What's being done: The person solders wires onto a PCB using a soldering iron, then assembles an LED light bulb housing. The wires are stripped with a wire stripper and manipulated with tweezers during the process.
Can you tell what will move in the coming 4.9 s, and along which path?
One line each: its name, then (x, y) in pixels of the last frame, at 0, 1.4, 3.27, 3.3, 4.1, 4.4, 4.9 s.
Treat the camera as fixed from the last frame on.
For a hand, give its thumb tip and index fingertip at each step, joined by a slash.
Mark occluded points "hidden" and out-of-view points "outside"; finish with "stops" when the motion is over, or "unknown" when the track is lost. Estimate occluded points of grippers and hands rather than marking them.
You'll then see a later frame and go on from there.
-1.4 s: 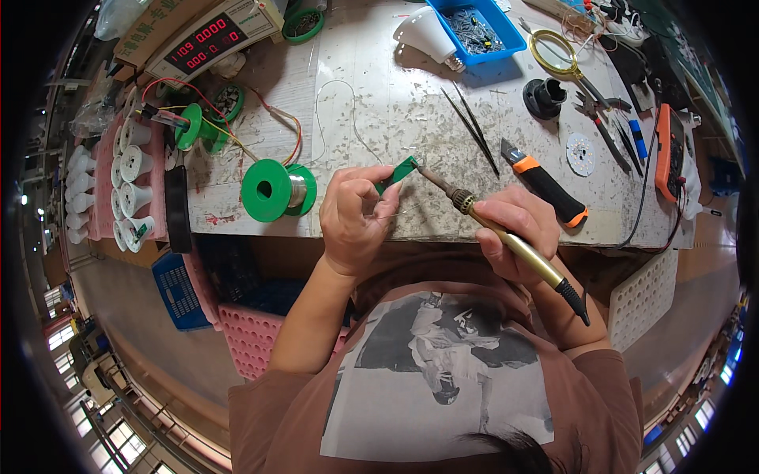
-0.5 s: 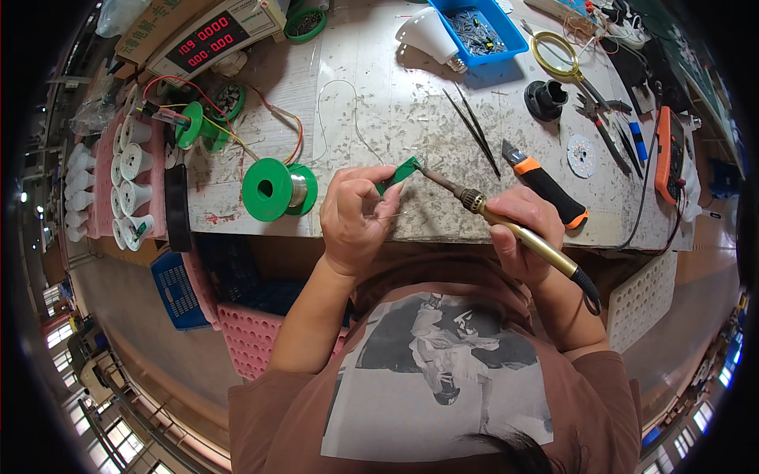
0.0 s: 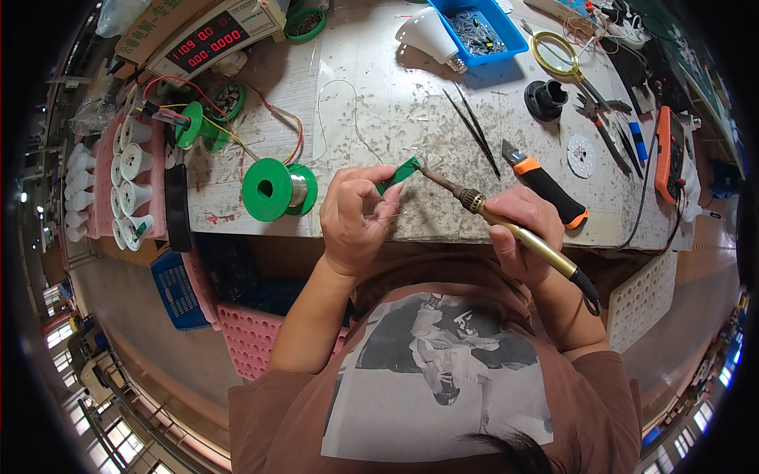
gold-handled soldering iron: (500, 219) (518, 224) (474, 162) (472, 162) (529, 221) stops
small green circuit board: (400, 173) (411, 176) (431, 194) stops
strand of solder wire: (356, 118) (356, 118) (357, 126) (359, 126) (369, 132) stops
left hand: (397, 185)/(373, 190) (408, 204)/(397, 196) (418, 218)/(414, 215) (419, 219)/(415, 215) (425, 219)/(421, 216) stops
right hand: (484, 228)/(490, 204) (507, 234)/(512, 209) (453, 197)/(451, 176) (453, 196)/(449, 175) (522, 243)/(522, 205) (526, 230)/(522, 212) (523, 224)/(518, 206)

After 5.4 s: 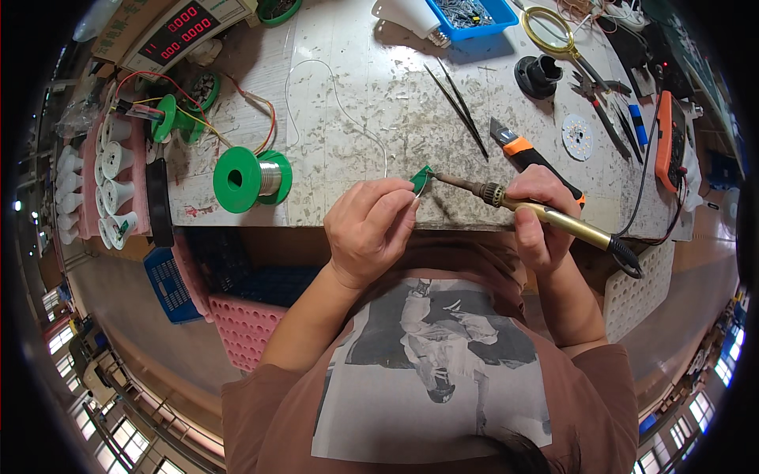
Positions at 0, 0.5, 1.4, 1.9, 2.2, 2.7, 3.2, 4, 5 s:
gold-handled soldering iron: (528, 207) (527, 216) (521, 229) (517, 231) (520, 227) (522, 227) (535, 234) (546, 240) (545, 240)
strand of solder wire: (343, 111) (331, 101) stops
left hand: (410, 200)/(407, 195) (387, 197)/(391, 182) (407, 207)/(403, 200) (411, 195)/(402, 179) (407, 185)/(398, 169) (406, 183)/(398, 166) (416, 182)/(411, 165) (432, 188)/(425, 174) unknown
right hand: (514, 213)/(511, 193) (509, 215)/(511, 199) (503, 227)/(507, 213) (499, 228)/(504, 212) (503, 226)/(509, 209) (506, 224)/(513, 207) (521, 237)/(530, 216) (534, 246)/(541, 225) (534, 247)/(541, 225)

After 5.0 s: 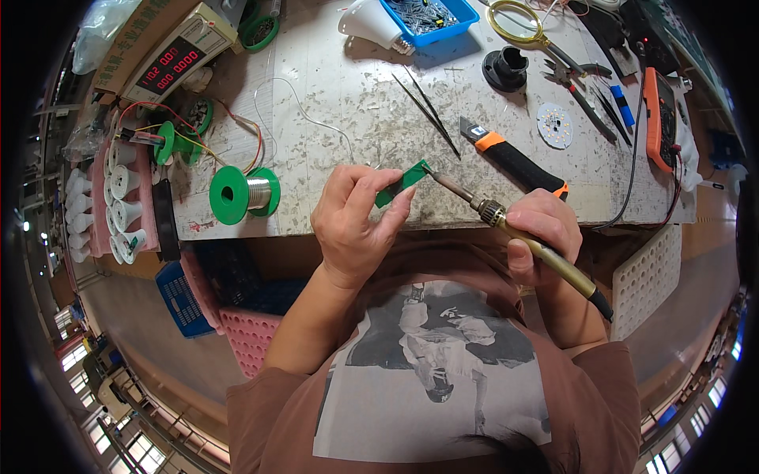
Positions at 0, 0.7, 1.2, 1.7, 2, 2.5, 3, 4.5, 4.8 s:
gold-handled soldering iron: (516, 231) (515, 232) (514, 233) (521, 235) (561, 239) (524, 215) (512, 224) (498, 237) (519, 239)
small green circuit board: hidden (400, 182) (399, 181) (387, 177) (386, 169) (384, 166) (386, 167) (364, 183) (390, 193)
right hand: (505, 239)/(511, 216) (503, 239)/(509, 216) (501, 241)/(507, 218) (510, 252)/(517, 221) (559, 285)/(572, 234) (514, 222)/(520, 195) (500, 230)/(508, 207) (492, 256)/(499, 223) (512, 255)/(520, 224)

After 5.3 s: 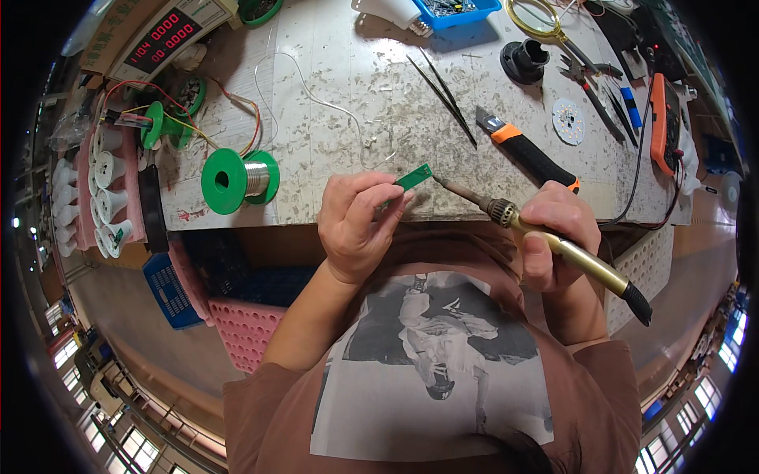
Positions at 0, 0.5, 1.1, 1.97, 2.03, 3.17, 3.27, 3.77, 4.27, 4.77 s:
gold-handled soldering iron: (534, 232) (527, 228) (528, 230) (527, 238) (526, 237) (525, 242) (522, 243) (525, 252) (516, 248) (531, 246)
right hand: (518, 236)/(526, 216) (505, 226)/(511, 211) (512, 227)/(517, 212) (510, 244)/(517, 220) (510, 245)/(517, 221) (503, 252)/(513, 225) (500, 252)/(513, 226) (502, 261)/(518, 236) (492, 262)/(506, 233) (512, 256)/(525, 231)

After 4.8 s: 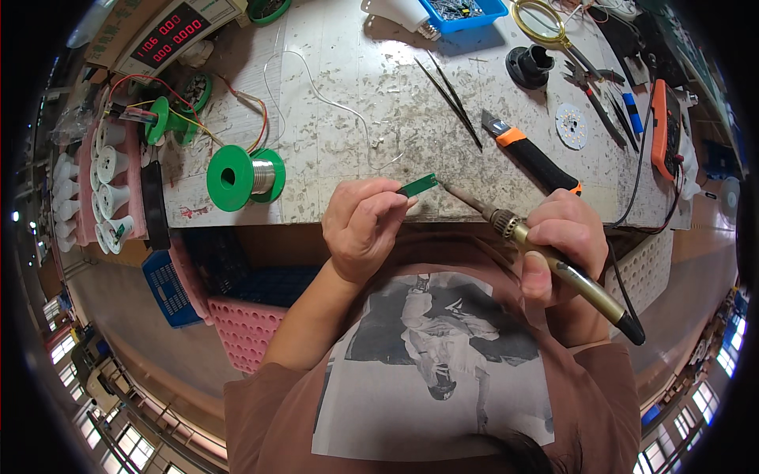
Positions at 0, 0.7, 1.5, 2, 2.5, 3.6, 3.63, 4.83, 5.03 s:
gold-handled soldering iron: (536, 246) (571, 229) (531, 234) (531, 234) (564, 263) (684, 99) (683, 93) (656, 55) (656, 55)
small green circuit board: (415, 186) (412, 174) (413, 173) (414, 174) (406, 168) (358, 193) (356, 192) (329, 203) (334, 193)
left hand: (406, 198)/(399, 198) (405, 189)/(395, 191) (407, 186)/(398, 187) (407, 188)/(397, 191) (401, 183)/(392, 186) (357, 209)/(354, 181) (351, 209)/(353, 182) (312, 207)/(342, 192) (318, 198)/(348, 184)
right hand: (517, 257)/(530, 232) (567, 250)/(583, 222) (516, 235)/(527, 217) (515, 234)/(527, 216) (551, 292)/(581, 261) (685, 91)/(681, 91) (682, 82)/(678, 83) (387, 150)/(389, 136) (393, 145)/(392, 133)

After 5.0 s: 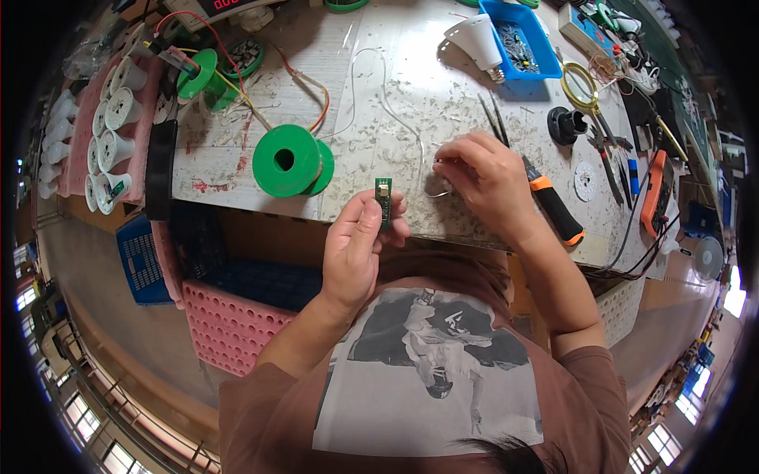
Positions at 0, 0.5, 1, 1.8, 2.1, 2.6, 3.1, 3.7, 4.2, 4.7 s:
gold-handled soldering iron: (659, 127) (659, 127) (659, 127) (659, 127) (659, 127) (659, 127) (659, 127) (659, 127) (659, 127) (671, 139)
small green circuit board: (383, 201) (470, 184) (458, 189) (437, 197) (434, 195) (436, 196) (439, 197) (439, 196) hidden hidden
tiny white component: (436, 162) (515, 186) (509, 208) (496, 213) (489, 214) (486, 208) (500, 218) (507, 217) (487, 209) (493, 199)
left hand: (369, 203)/(396, 195) (457, 198)/(461, 181) (501, 219)/(508, 199) (489, 217)/(491, 207) (483, 215)/(484, 206) (477, 206)/(476, 205) (491, 218)/(490, 215) (498, 222)/(494, 213) (480, 213)/(483, 206) (485, 199)/(485, 191)
right hand: (442, 168)/(445, 158) (524, 191)/(516, 180) (516, 206)/(510, 189) (654, 147)/(650, 140) (656, 115)/(655, 112) (660, 110)/(657, 110) (582, 188)/(586, 168) (517, 217)/(522, 197) (578, 175)/(583, 155) (669, 127)/(665, 125)

